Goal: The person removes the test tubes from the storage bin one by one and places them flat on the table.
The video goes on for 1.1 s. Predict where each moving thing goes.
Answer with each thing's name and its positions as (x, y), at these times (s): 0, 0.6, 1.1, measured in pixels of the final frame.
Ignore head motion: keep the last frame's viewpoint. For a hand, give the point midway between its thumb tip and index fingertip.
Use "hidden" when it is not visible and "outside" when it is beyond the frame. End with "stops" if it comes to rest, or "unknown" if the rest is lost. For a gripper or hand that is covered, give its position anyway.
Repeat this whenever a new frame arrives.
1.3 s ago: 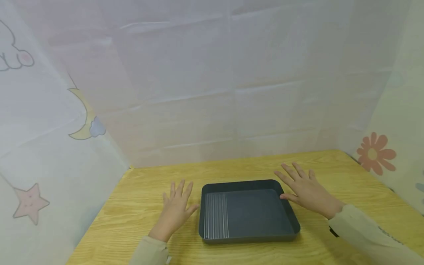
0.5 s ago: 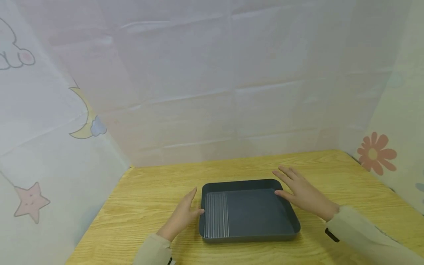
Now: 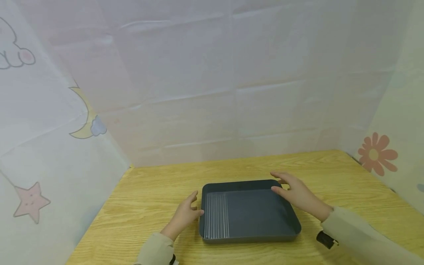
right hand: (275, 181) (269, 186) (260, 189)

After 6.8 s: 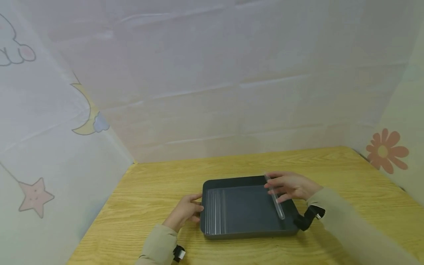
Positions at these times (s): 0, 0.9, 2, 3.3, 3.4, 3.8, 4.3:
clear test tube: (275, 197) (292, 192) (306, 193) (300, 201) stops
right hand: (273, 180) (289, 175) (308, 179) (302, 188) (302, 188) (304, 187) (302, 184)

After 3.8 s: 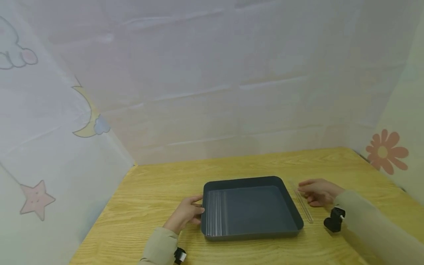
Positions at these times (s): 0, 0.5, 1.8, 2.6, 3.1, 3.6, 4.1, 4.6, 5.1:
right hand: (305, 188) (302, 185) (281, 177) (269, 181) (262, 184) (255, 186) (248, 190) (240, 194) (236, 198)

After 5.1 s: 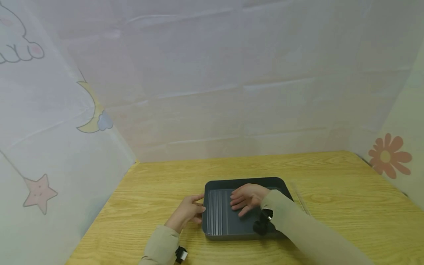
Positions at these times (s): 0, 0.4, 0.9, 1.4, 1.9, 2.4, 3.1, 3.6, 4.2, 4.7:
clear test tube: (225, 212) (225, 212) (225, 212) (224, 212) (234, 210) (243, 205) (257, 202) (263, 202) (274, 199) (284, 199)
right hand: (237, 197) (232, 198) (228, 201) (227, 199) (234, 195) (240, 188) (252, 183) (260, 185) (271, 180) (280, 178)

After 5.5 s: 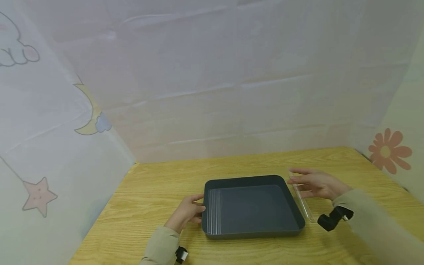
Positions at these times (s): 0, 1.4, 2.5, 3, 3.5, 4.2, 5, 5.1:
clear test tube: (299, 195) (316, 196) (322, 197) (317, 196) stops
right hand: (295, 175) (314, 180) (312, 184) (317, 181) (315, 176) (300, 174) (286, 176) (284, 176)

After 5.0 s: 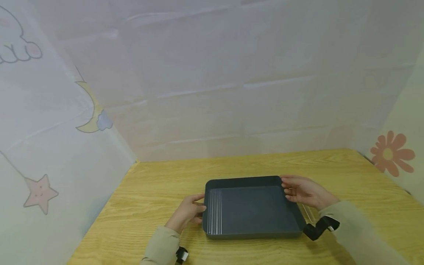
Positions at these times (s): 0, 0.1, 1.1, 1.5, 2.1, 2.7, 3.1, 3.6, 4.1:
right hand: (287, 177) (285, 177) (269, 177) (263, 180) (254, 184) (243, 190) (241, 194) (235, 196) (230, 200)

